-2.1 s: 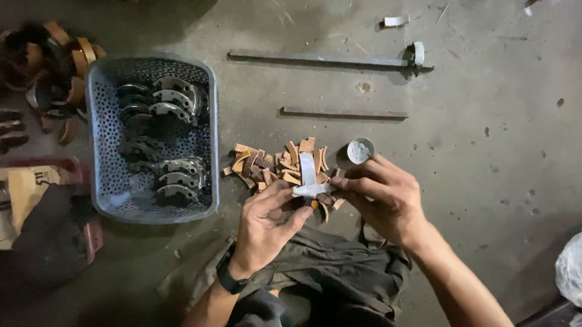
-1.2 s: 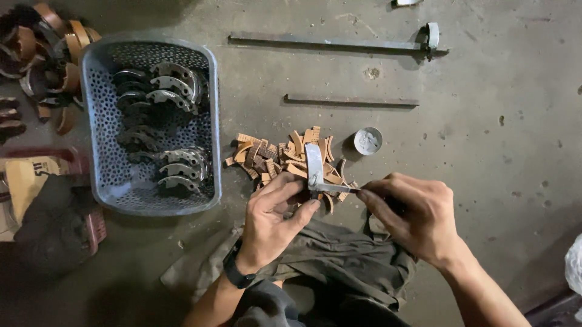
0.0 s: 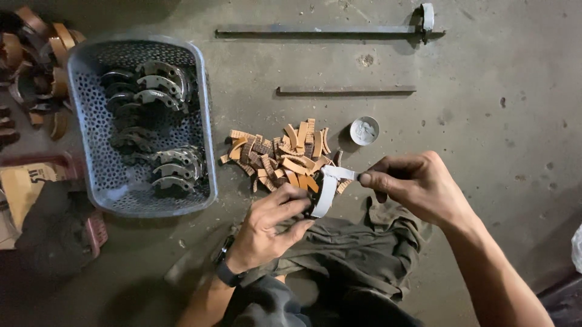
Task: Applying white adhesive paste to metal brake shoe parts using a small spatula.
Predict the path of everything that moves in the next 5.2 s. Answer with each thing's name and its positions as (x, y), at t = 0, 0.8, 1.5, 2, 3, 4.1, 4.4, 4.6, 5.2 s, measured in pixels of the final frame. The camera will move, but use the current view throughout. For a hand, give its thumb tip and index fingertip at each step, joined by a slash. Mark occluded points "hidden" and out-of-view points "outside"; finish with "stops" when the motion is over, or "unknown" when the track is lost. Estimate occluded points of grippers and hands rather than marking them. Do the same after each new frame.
small metal spatula: (349, 174) (415, 122) (418, 127) (347, 119) (347, 154) (358, 191) (357, 193) (360, 186) (371, 175)
curved metal brake shoe: (324, 193) (366, 78) (422, 16) stops
curved metal brake shoe: hidden hidden hidden (88, 80) (251, 151) (331, 164) (338, 169) (340, 171) (350, 189)
left hand: (310, 223)/(310, 203) (348, 107)/(344, 101) (388, 47)/(382, 37) (114, 78)/(107, 75) (254, 174)/(258, 167) (332, 202)/(328, 183) (336, 208)/(326, 190) (336, 210)/(331, 190) (334, 217)/(334, 199)
right hand: (362, 178)/(366, 183) (416, 139)/(413, 136) (421, 143)/(418, 140) (359, 136)/(365, 126) (363, 169)/(362, 161) (382, 202)/(380, 193) (380, 202)/(378, 192) (386, 194)/(381, 185) (388, 181)/(388, 189)

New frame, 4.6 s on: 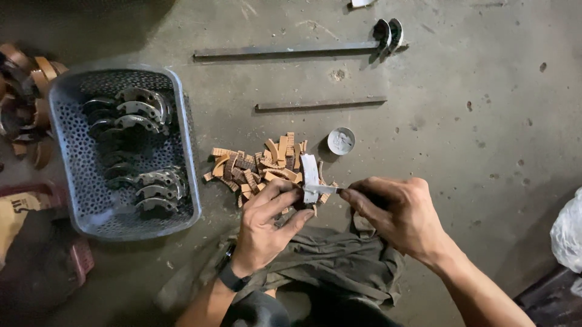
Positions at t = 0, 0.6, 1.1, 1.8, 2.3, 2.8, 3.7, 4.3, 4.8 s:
small metal spatula: (329, 190) (341, 180) (399, 133) (391, 145) (353, 146) (346, 154) (349, 150) (348, 156) (318, 164)
curved metal brake shoe: (309, 178) (324, 192) (329, 98) (372, 29) (367, 33) stops
curved tan brake lining: hidden hidden hidden hidden hidden hidden (273, 141) (275, 142) (303, 155)
left hand: (309, 214)/(302, 196) (309, 221)/(307, 205) (313, 123)/(307, 115) (359, 54)/(355, 50) (332, 162)/(330, 113) (337, 157)/(335, 109) (274, 135)/(272, 132) (265, 154)/(263, 145) (299, 178)/(285, 174)
right hand: (352, 196)/(348, 188) (356, 184)/(358, 191) (401, 146)/(388, 152) (393, 154)/(385, 157) (370, 151)/(371, 154) (351, 156)/(347, 161) (354, 158)/(363, 147) (355, 170)/(348, 175) (332, 177)/(327, 182)

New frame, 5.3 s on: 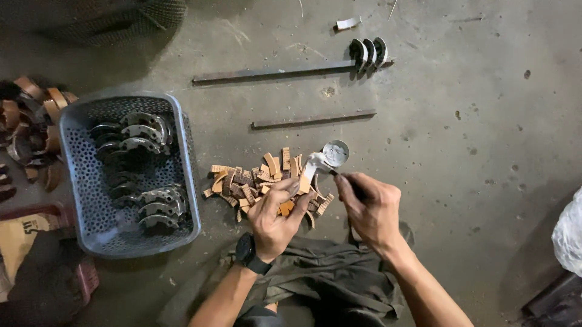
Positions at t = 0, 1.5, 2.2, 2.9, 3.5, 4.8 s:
small metal spatula: (330, 169) (315, 179) (343, 149) (356, 182) (338, 172) (323, 169)
curved tan brake lining: (308, 173) (298, 170) (306, 165) (332, 9) stops
left hand: (308, 195)/(292, 193) (298, 191)/(283, 185) (300, 185)/(286, 181) (320, 12)/(315, 11) (252, 140)/(256, 140) (289, 191)/(277, 185)
right hand: (340, 179)/(339, 177) (329, 187)/(325, 191) (354, 163)/(352, 164) (365, 191)/(368, 182) (341, 180)/(347, 170) (336, 183)/(332, 185)

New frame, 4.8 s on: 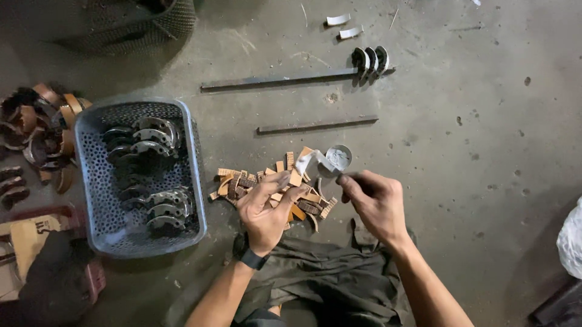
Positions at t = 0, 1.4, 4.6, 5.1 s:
small metal spatula: (331, 167) (334, 151) (355, 172) (362, 176)
curved tan brake lining: (300, 166) (314, 173) hidden hidden
right hand: (344, 181)/(340, 183) (346, 171)/(338, 171) (365, 183)/(363, 183) (372, 185)/(368, 186)

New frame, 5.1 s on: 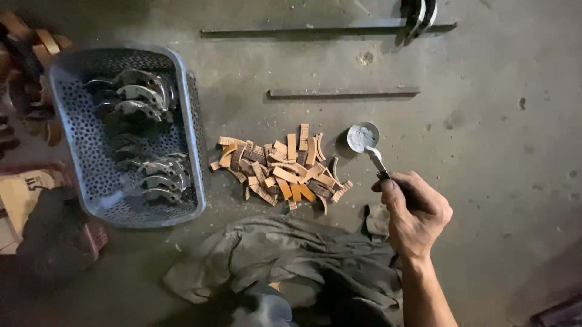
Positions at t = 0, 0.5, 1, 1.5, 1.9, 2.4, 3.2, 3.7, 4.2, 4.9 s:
small metal spatula: (379, 164) (372, 165) (341, 153) (322, 140) (334, 137) (361, 115) (329, 113) (328, 139) (329, 131) (384, 131)
curved tan brake lining: hidden hidden (259, 172) (298, 125) (302, 128) (308, 138) (314, 149) (298, 136) (305, 140) outside
right hand: (389, 176)/(384, 177) (377, 177)/(382, 170) (348, 165)/(356, 156) (337, 159)/(330, 167) (352, 152)/(347, 149) (371, 136)/(367, 134) (338, 138)/(334, 130) (341, 150)/(336, 154) (345, 145)/(343, 141) (392, 146)/(385, 149)

